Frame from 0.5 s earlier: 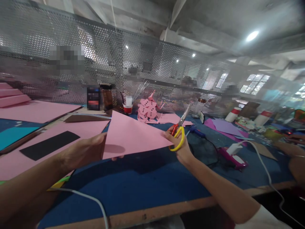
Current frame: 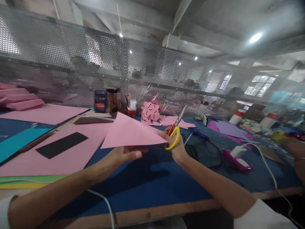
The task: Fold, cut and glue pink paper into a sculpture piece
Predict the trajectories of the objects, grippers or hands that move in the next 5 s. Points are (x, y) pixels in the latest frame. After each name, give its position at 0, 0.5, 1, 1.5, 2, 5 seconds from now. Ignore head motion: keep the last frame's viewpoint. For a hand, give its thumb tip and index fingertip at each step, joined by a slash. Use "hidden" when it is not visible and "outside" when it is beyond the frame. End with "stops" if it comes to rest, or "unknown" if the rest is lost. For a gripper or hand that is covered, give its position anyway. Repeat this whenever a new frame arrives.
creased pink paper sheet: (130, 132) (113, 127) (100, 120) (100, 120) (99, 119) (90, 113)
scissors with red and yellow handles: (175, 129) (164, 135) (153, 154) stops
left hand: (142, 153)/(146, 145) (134, 138)/(134, 138) (120, 127)/(122, 124) (118, 125)/(120, 125) (121, 127)/(125, 127) (124, 128)/(124, 132)
right hand: (160, 133)/(167, 130) (152, 139)/(155, 140) (149, 164)/(155, 171) (149, 163)/(159, 174) (148, 162)/(158, 171) (150, 163)/(161, 172)

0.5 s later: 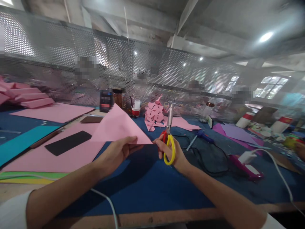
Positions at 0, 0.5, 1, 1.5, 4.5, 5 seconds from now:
creased pink paper sheet: (118, 127) (105, 119) (105, 119) (104, 118) (96, 113) (96, 112)
scissors with red and yellow handles: (168, 137) (157, 156) stops
left hand: (138, 139)/(138, 138) (124, 127)/(127, 124) (123, 125)/(124, 126) (126, 127)/(129, 127) (128, 128)/(128, 132) unknown
right hand: (156, 140)/(159, 141) (152, 166)/(158, 174) (152, 165)/(163, 177) (152, 164)/(161, 174) (154, 165)/(165, 175) (153, 164)/(166, 175)

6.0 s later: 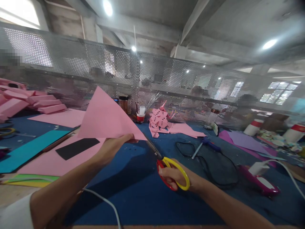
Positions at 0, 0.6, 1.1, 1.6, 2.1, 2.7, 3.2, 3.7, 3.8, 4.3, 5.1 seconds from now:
creased pink paper sheet: (105, 119) (106, 119) (105, 119) (105, 119) (107, 118) (102, 118) (111, 122) (127, 129) (130, 131) (132, 121) (155, 131)
scissors with red and yellow handles: (164, 163) (164, 164) (164, 164) (164, 164) (163, 164) (184, 144) (181, 140) stops
right hand: (158, 172)/(170, 181) (159, 173)/(170, 182) (158, 173)/(171, 184) (158, 174)/(171, 184) (158, 176)/(164, 189) (181, 141)/(187, 142) (179, 138)/(183, 135) (152, 150)/(153, 132) (156, 143)/(154, 133) (149, 141)/(151, 127) (174, 111)/(171, 115)

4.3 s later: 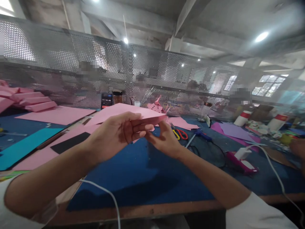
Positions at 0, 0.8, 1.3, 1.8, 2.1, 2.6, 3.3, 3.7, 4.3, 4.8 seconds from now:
creased pink paper sheet: (125, 113) (148, 122) (148, 166) (151, 168) (150, 167) (150, 165) (150, 163) (149, 166) (151, 167) (150, 169)
left hand: (141, 117)/(150, 116) (130, 108)/(127, 78) (132, 144)/(136, 137) (146, 151)/(150, 145) (145, 153)/(149, 143) (145, 154)/(150, 142) (144, 153)/(149, 142) (143, 154)/(149, 144) (144, 154)/(149, 144) (146, 160)/(149, 145)
right hand: (143, 133)/(144, 119) (165, 102)/(163, 107) (155, 137)/(159, 141) (155, 138)/(158, 142) (155, 139)/(159, 143) (156, 141)/(160, 144) (155, 140)/(161, 145) (157, 142)/(163, 145) (157, 142)/(163, 146) (159, 143)/(166, 147)

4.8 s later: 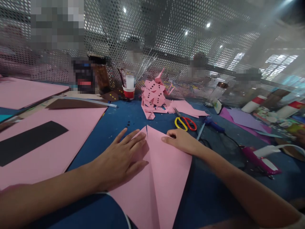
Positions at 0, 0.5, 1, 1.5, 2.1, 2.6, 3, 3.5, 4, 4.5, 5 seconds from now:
creased pink paper sheet: (151, 175) (153, 174) (153, 171) (154, 170) (154, 169) (154, 169) (154, 165) (154, 165) (153, 162) stops
left hand: (145, 163)/(149, 142) (145, 161)/(151, 141) (144, 174)/(151, 150) (143, 173)/(151, 149) (144, 176)/(153, 153) (143, 176)/(152, 153) (144, 173)/(153, 151) (143, 179)/(154, 154) (143, 175)/(153, 150) (144, 177)/(154, 152) (145, 185)/(154, 155)
right hand: (163, 138)/(171, 143) (164, 139)/(172, 143) (165, 138)/(172, 143) (168, 141)/(176, 145) (170, 139)/(177, 143) (171, 140)/(178, 144) (174, 139)/(181, 146) (176, 142)/(181, 147) (174, 139)/(179, 144) (174, 136)/(178, 142) (174, 144)/(178, 147)

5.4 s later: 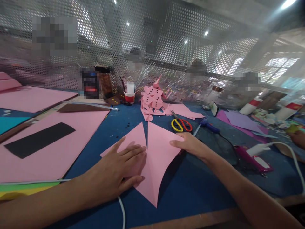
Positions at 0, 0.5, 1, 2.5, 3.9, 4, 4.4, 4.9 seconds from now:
creased pink paper sheet: (149, 158) (149, 157) (147, 157) (146, 135) (145, 142) stops
left hand: (140, 178)/(149, 151) (140, 178)/(148, 151) (135, 151)/(135, 130) (123, 129)/(120, 122) (137, 159)/(145, 144) (137, 158)/(145, 144) (136, 158)/(146, 148) (138, 164)/(147, 147)
right hand: (169, 142)/(173, 145) (169, 139)/(171, 143) (171, 137)/(173, 138) (168, 129)/(169, 132) (164, 139)/(169, 146) (165, 139)/(169, 146) (163, 136)/(167, 147) (159, 142)/(164, 151)

